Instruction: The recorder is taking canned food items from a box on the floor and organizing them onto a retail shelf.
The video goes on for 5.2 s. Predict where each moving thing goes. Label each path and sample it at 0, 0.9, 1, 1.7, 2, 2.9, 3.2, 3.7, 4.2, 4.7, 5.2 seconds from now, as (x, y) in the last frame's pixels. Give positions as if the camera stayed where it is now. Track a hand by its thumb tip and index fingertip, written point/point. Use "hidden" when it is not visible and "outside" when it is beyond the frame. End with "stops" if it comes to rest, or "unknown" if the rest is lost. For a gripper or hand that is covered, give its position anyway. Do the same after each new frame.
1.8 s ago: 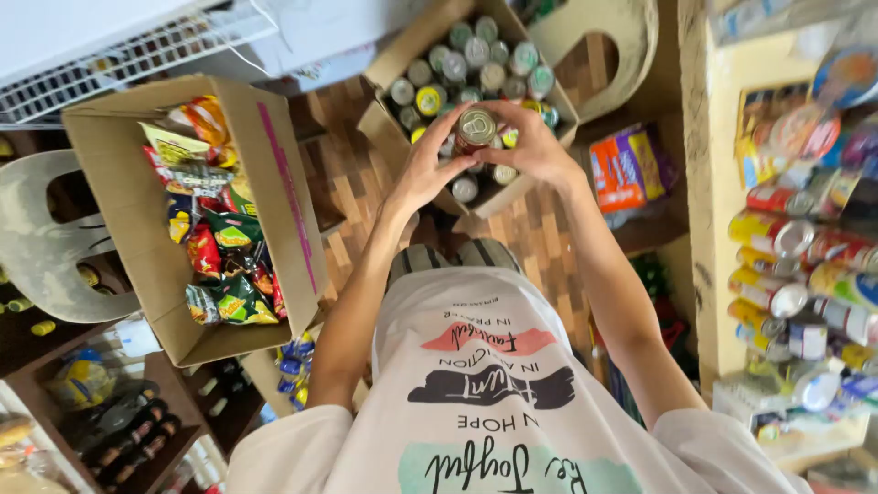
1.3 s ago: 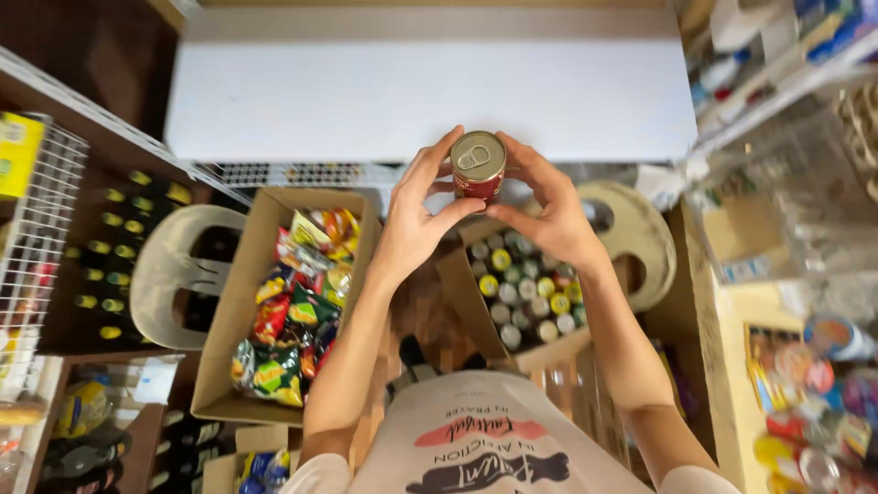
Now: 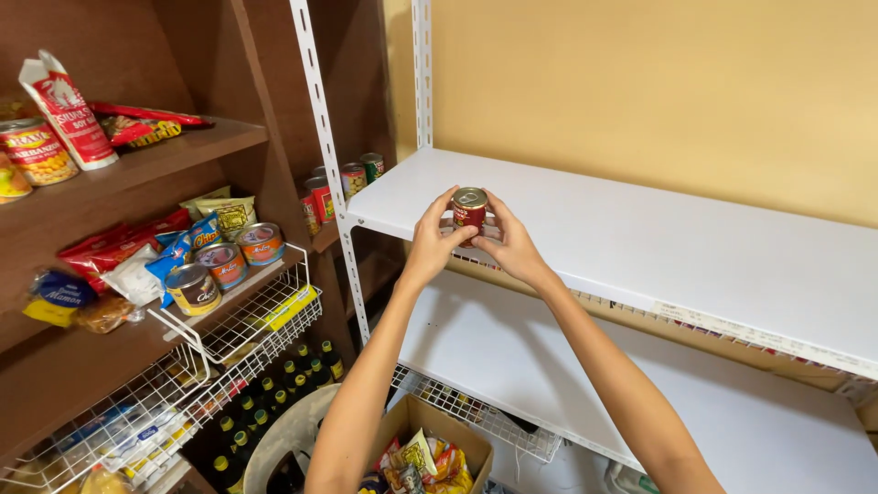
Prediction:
red Young's Town sardine can: (469, 210) (458, 199) (458, 200) (459, 200) (460, 198) (459, 187) stops
left hand: (475, 229)/(457, 186) (464, 214)/(447, 176) (463, 214)/(447, 177) (462, 219)/(451, 174) (461, 217)/(451, 171) (465, 206)/(450, 171) (467, 208)/(451, 172) (457, 193)/(455, 160) (444, 194)/(442, 160) stops
right hand: (473, 238)/(481, 190) (463, 222)/(464, 183) (463, 222)/(463, 184) (466, 226)/(469, 176) (467, 224)/(467, 178) (463, 204)/(466, 172) (465, 203)/(467, 173) (467, 202)/(470, 164) (467, 201)/(464, 171) (472, 206)/(466, 166) (474, 202)/(471, 166)

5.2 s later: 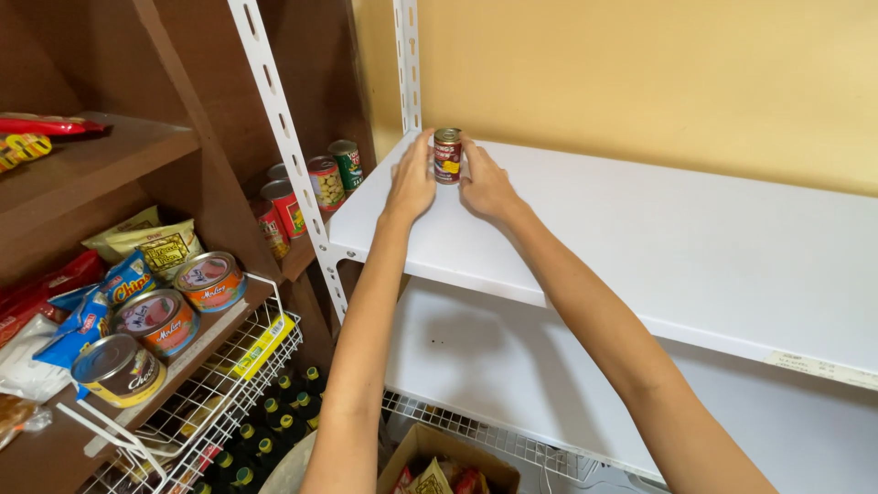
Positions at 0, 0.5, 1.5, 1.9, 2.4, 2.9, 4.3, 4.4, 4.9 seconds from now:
red Young's Town sardine can: (447, 155) (447, 152) (440, 150) (437, 140) (442, 145) (443, 145) (460, 137) (460, 137) hidden
left hand: (425, 174)/(432, 128) (424, 174)/(431, 127) (419, 177)/(427, 134) (421, 171)/(425, 138) (422, 160)/(425, 122) (423, 171)/(431, 124) (551, 211)/(543, 202) (599, 277)/(591, 266) outside
right hand: (465, 180)/(460, 134) (467, 179)/(460, 129) (462, 190)/(447, 150) (459, 184)/(451, 149) (469, 172)/(456, 121) (460, 175)/(455, 124) (550, 240)/(556, 213) (598, 299)/(604, 277) outside

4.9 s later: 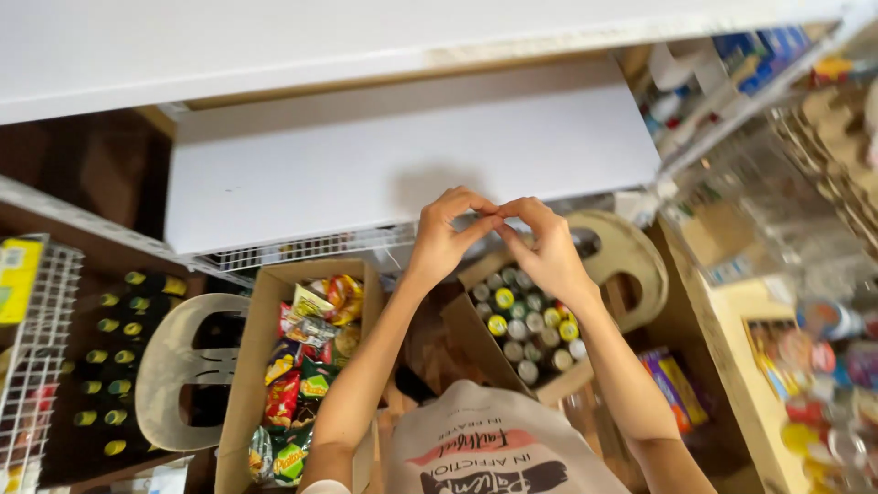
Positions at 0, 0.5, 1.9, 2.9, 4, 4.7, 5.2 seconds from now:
green Young's Town sardine can: hidden hidden (512, 328) (541, 323) (414, 288) (54, 54) outside
left hand: (496, 221)/(493, 216) (554, 300)/(554, 294) (508, 345)/(501, 317) (539, 332)/(538, 302) (422, 306)/(392, 260) (45, 62)/outside outside
right hand: (504, 227)/(502, 212) (554, 309)/(555, 301) (509, 341)/(513, 313) (550, 323)/(551, 298) (439, 306)/(427, 253) (107, 83)/outside outside

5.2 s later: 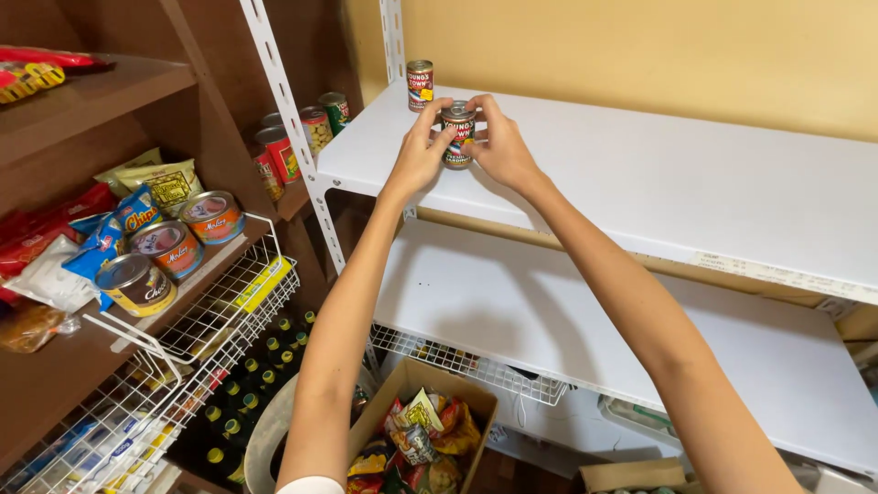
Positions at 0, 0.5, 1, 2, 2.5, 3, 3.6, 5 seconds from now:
red Young's Town sardine can: (420, 85) (420, 85) (432, 107) (435, 107) (436, 108) (433, 108) (436, 109) (464, 90)
green Young's Town sardine can: (457, 136) (453, 131) (458, 124) (456, 112) (457, 111) (456, 112) (456, 112) (488, 93)
left hand: (454, 128)/(450, 97) (448, 123)/(445, 100) (434, 116)/(429, 84) (432, 115)/(434, 91) (431, 116)/(433, 93) (429, 117)/(430, 92) (431, 117)/(432, 93) (681, 304)/(678, 301)
right hand: (463, 147)/(469, 107) (460, 140)/(463, 107) (463, 138)/(467, 104) (458, 123)/(465, 96) (459, 121)/(466, 94) (459, 122)/(465, 93) (458, 123)/(465, 94) (685, 309)/(690, 303)

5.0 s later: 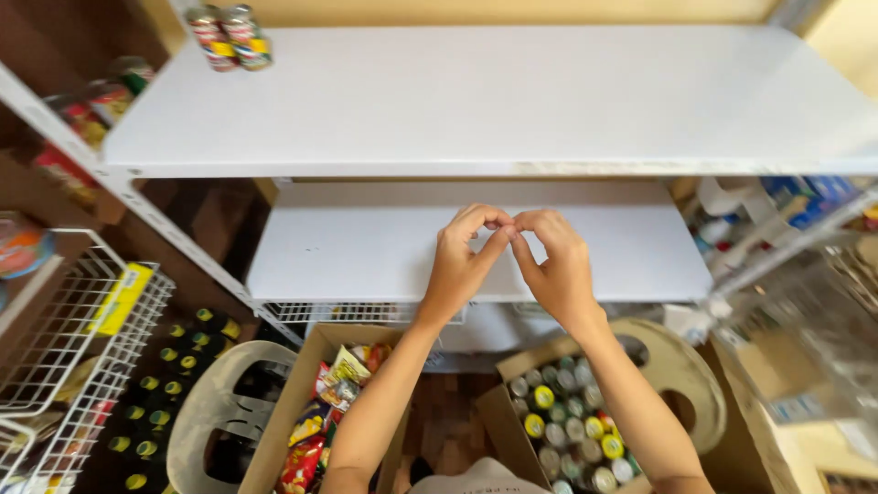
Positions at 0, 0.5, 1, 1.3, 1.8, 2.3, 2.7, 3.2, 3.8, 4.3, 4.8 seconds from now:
yellow Argentina meat can: hidden hidden (630, 453) (630, 453) (630, 453) (568, 406) (556, 403) (577, 415) (630, 419) (592, 410) (401, 418)
left hand: (511, 229)/(509, 226) (617, 336)/(616, 332) (626, 397)/(627, 392) (599, 416)/(605, 409) (560, 422)/(565, 414) (528, 438)/(529, 423) (520, 437)/(519, 410) (534, 451)/(540, 423) (561, 449)/(575, 418) (542, 429)/(532, 388) (455, 357)/(426, 323)
right hand: (516, 232)/(518, 226) (626, 346)/(630, 337) (631, 405)/(636, 397) (609, 422)/(613, 415) (565, 424)/(568, 419) (535, 441)/(536, 421) (519, 438)/(534, 408) (537, 454)/(548, 425) (569, 453)/(585, 422) (536, 429)/(553, 394) (452, 362)/(459, 313)

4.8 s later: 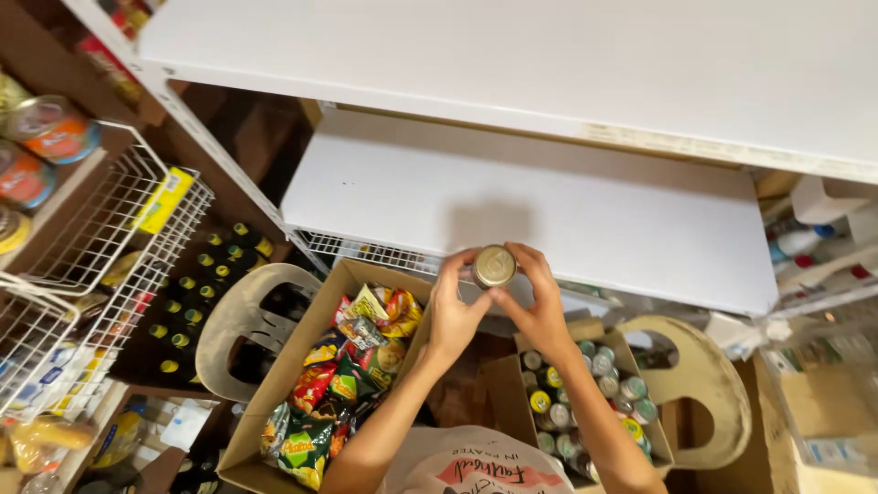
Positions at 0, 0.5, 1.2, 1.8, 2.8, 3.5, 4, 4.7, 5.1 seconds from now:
yellow Argentina meat can: (494, 268) (336, 108) outside (291, 3) outside outside outside stops
left hand: (495, 289)/(474, 252) (382, 140)/(338, 80) (332, 18)/outside (338, 28)/outside outside outside outside outside outside
right hand: (491, 293)/(508, 248) (385, 139)/(399, 64) (342, 0)/outside (343, 12)/outside outside outside outside stops

